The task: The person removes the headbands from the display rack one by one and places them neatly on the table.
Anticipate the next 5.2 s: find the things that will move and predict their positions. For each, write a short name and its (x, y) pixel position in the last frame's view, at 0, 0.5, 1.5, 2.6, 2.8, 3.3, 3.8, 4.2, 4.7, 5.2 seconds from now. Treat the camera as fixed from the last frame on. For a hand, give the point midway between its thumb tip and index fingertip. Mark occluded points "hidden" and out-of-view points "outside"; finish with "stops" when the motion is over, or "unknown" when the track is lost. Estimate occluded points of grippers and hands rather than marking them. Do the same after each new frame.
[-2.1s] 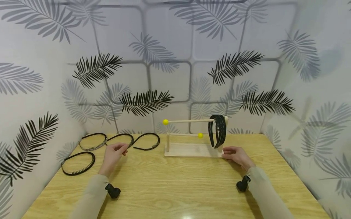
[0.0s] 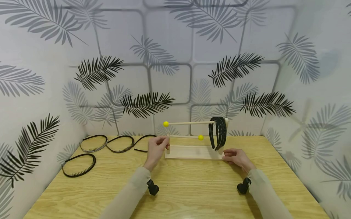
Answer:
black toothed headband: (215, 132) (215, 132) (215, 132) (215, 132) (216, 132) (214, 131) (211, 131) (209, 131) (205, 131) (198, 131)
left hand: (171, 136) (181, 137) (196, 130) (215, 126) (217, 126) (215, 125) (212, 125) (212, 125) (210, 127) (201, 128)

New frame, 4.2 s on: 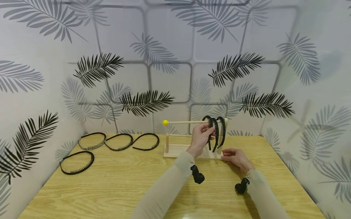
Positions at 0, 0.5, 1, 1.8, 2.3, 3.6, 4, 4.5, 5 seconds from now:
black toothed headband: (208, 130) (204, 130) (197, 130) (183, 130) (177, 129) (167, 130) (162, 128) (155, 133) (149, 136)
left hand: (212, 125) (209, 127) (200, 127) (185, 128) (179, 129) (169, 129) (166, 129) (161, 133) (155, 137)

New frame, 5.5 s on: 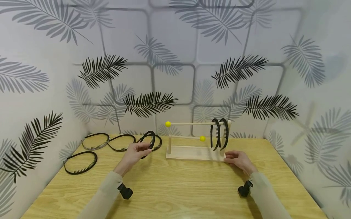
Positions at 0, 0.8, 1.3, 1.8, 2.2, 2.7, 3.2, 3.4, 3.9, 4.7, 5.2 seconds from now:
black toothed headband: (146, 144) (140, 152) (133, 159) (126, 163) (120, 163) (116, 163) (114, 164) stops
left hand: (155, 145) (148, 153) (142, 161) (134, 166) (129, 168) (126, 168) (125, 168) (125, 168) (125, 168) (132, 155) (141, 150)

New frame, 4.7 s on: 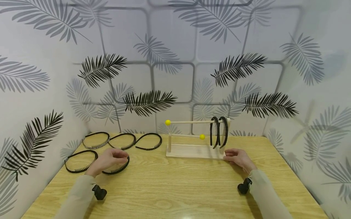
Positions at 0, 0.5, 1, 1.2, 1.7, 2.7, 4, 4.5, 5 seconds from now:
left hand: (133, 154) (141, 148) (150, 143) (153, 141) (161, 139) (179, 136) (197, 132) (206, 129) (213, 128)

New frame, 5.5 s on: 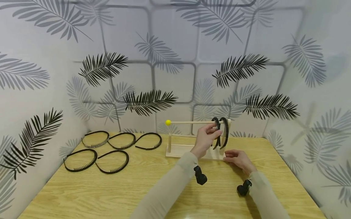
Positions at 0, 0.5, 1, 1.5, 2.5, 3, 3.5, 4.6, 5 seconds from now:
black toothed headband: (216, 133) (211, 130) (202, 133) (192, 133) (178, 133) (172, 132) (167, 130) (155, 142) (153, 150)
left hand: (216, 125) (211, 128) (204, 129) (193, 130) (180, 129) (174, 128) (170, 127) (164, 137) (163, 143)

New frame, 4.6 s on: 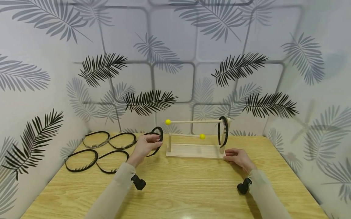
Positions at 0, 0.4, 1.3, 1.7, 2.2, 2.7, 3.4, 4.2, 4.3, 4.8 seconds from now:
black toothed headband: (155, 141) (153, 150) (150, 158) (148, 160) (147, 162) stops
left hand: (164, 137) (163, 143) (162, 156) (160, 159) (159, 164) (159, 163) (164, 154) (173, 146) (175, 146) (183, 144)

